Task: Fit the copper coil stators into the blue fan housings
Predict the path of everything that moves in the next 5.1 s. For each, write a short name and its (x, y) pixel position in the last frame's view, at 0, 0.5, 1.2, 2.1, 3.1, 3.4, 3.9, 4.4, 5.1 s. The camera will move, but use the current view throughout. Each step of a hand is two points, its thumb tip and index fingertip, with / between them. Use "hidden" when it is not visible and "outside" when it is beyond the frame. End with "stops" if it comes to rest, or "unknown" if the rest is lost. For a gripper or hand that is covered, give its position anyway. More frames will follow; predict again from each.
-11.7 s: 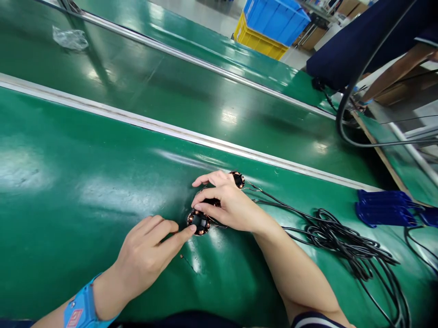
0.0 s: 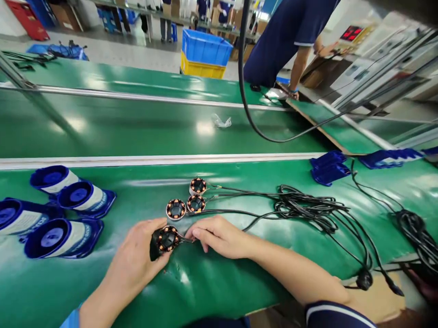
copper coil stator: (198, 187) (198, 187) (198, 187) (198, 187) (199, 185) (199, 193) (203, 192) (200, 194) (214, 184)
copper coil stator: (196, 204) (196, 204) (196, 204) (197, 203) (188, 221) stops
copper coil stator: (176, 210) (176, 210) (175, 224) (170, 234) stops
copper coil stator: (167, 240) (172, 248) (163, 267) stops
blue fan housing: (85, 199) (85, 199) (85, 199) (85, 199) (85, 199) (85, 199) (85, 199) (135, 197) (212, 194)
left hand: (165, 242)/(164, 222) (171, 257)/(169, 226) (179, 233)/(172, 195) (190, 206)/(196, 202) (196, 190)/(196, 186) (195, 199)/(195, 201) unknown
right hand: (192, 230)/(185, 238) (196, 235)/(196, 239) (194, 224)/(189, 234) (217, 188)/(211, 195) (219, 171)/(215, 184) (211, 175)/(212, 188) (234, 181)/(225, 170) (197, 210)/(197, 189) (213, 197)/(212, 173)

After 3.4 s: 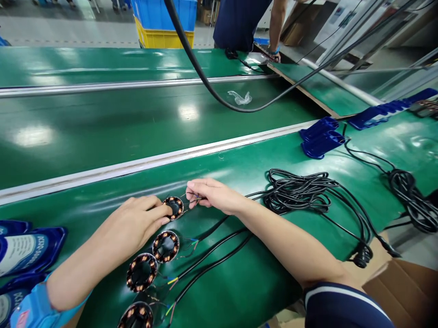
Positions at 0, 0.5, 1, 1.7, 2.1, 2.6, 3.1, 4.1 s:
copper coil stator: (173, 208) (173, 211) (172, 213) (183, 201) (185, 203) (193, 190) (214, 157) (214, 157)
copper coil stator: (166, 246) (166, 246) (166, 246) (166, 246) (166, 246) (166, 246) (166, 246) (177, 223)
blue fan housing: (27, 251) (27, 251) (86, 237) (183, 216) (185, 214) (191, 197) (213, 164) (213, 164)
blue fan housing: (12, 228) (12, 228) (12, 228) (12, 228) (12, 228) (12, 228) (26, 229) (175, 229)
right hand: (183, 183)/(188, 198) (211, 189)/(201, 173) (174, 230)/(171, 202) (185, 218)/(180, 184) (196, 227)/(187, 174) (190, 198)/(193, 171) (188, 231)/(182, 187) (192, 233)/(176, 204)

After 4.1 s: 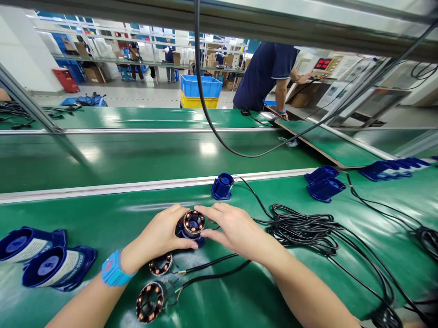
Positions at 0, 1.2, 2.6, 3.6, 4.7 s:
copper coil stator: (194, 222) (207, 204) (209, 195) stops
copper coil stator: (161, 263) (161, 263) (181, 236) (190, 216) (295, 185)
copper coil stator: (150, 302) (150, 302) (150, 302) (150, 302) (175, 266)
blue fan housing: (190, 232) (205, 209) (208, 200) stops
blue fan housing: (59, 268) (59, 268) (180, 244) (189, 222) (292, 189)
blue fan housing: (29, 244) (29, 244) (29, 244) (39, 248) (172, 274)
left hand: (199, 248)/(193, 218) (106, 252)/(105, 207) (186, 256)/(182, 227) (60, 232)/(47, 220) (183, 297)/(175, 256)
right hand: (203, 232)/(195, 209) (203, 213)/(208, 193) (191, 248)/(191, 226) (184, 233)/(189, 207) (182, 293)/(184, 258)

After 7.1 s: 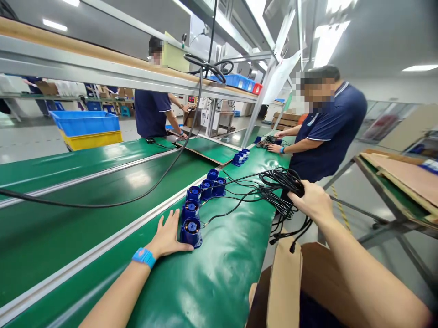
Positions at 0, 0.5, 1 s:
bundle of black power cables: (284, 185) (282, 209) (280, 232)

